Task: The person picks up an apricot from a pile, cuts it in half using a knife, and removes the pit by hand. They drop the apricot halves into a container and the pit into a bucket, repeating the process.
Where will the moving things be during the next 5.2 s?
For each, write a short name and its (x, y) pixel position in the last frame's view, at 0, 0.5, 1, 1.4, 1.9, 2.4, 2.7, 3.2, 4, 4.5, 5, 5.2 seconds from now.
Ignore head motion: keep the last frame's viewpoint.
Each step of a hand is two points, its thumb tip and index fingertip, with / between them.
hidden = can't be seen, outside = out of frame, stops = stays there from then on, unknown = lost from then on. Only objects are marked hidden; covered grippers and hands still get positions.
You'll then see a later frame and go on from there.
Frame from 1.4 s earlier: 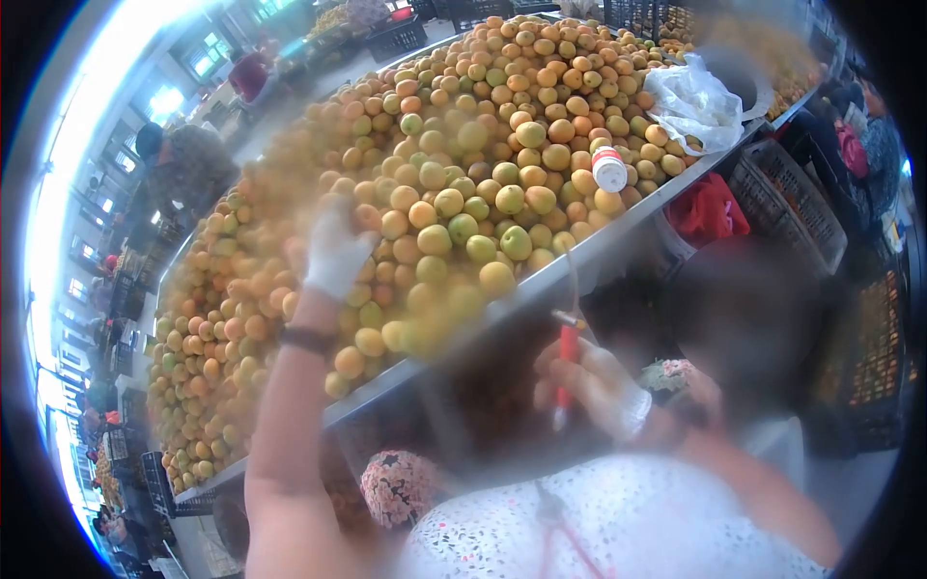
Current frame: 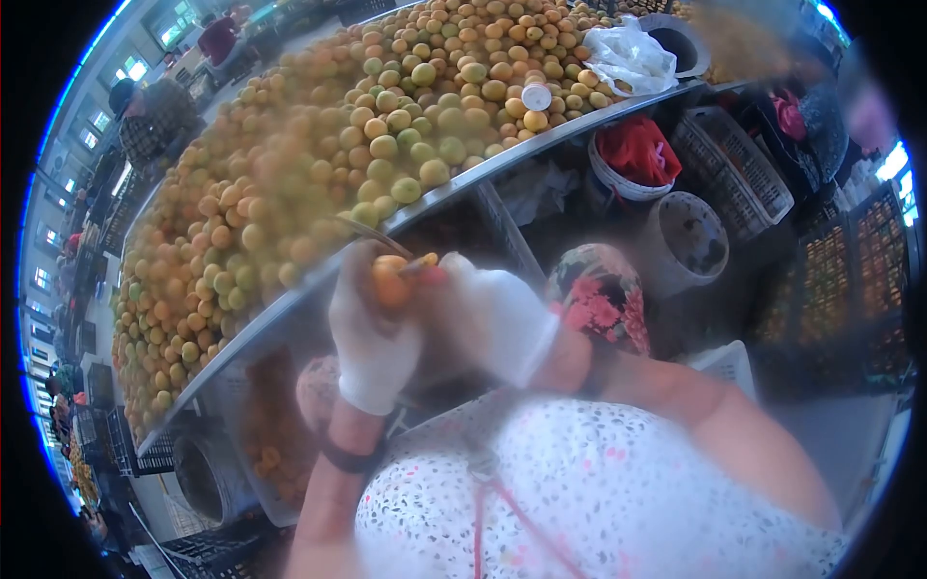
red-handled knife: (416, 265) (423, 254) (425, 288) (435, 286) (441, 280) (429, 259) (434, 251) (430, 259) (492, 234) (503, 223) (484, 189) (456, 196)
orange apricot: (391, 279) (357, 259) (362, 277) (389, 259) (402, 253) (403, 245) (407, 232) (401, 239) (485, 266) (489, 289) (464, 282) (457, 288)
left hand: (407, 306)/(389, 250) (374, 286)/(368, 237) (382, 293)/(372, 248) (341, 258)/(401, 226) (349, 246)/(428, 231) (399, 260)/(405, 227) (401, 242)/(399, 218) (370, 234)/(414, 238) (491, 320)/(474, 253) (487, 285)/(507, 255) (422, 260)/(454, 250) (455, 269)/(458, 246)
right hand: (418, 301)/(440, 287) (432, 280)/(430, 284) (439, 325)/(456, 311) (441, 318)/(461, 301) (446, 306)/(461, 286) (446, 302)/(465, 292) (446, 296)/(461, 287) (440, 292)/(456, 280) (479, 285)/(493, 260) (501, 270)/(493, 261) (475, 220)/(468, 223) (456, 223)/(455, 226)

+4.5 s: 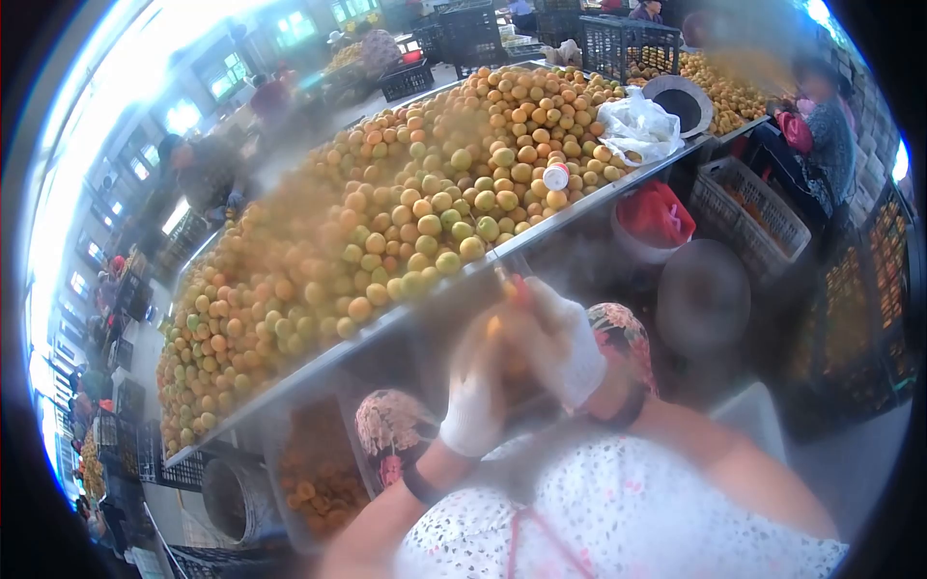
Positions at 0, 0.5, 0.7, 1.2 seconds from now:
red-handled knife: (508, 281) (498, 259) (480, 264) (464, 286)
orange apricot: (500, 327) (486, 327) (482, 333) (464, 358)
left hand: (498, 324)/(516, 306) (456, 310)/(481, 306) (480, 318)/(485, 303) (439, 321)/(459, 311)
right hand: (506, 312)/(503, 308) (493, 281)/(488, 283) (480, 284)/(481, 287) (463, 304)/(466, 297)

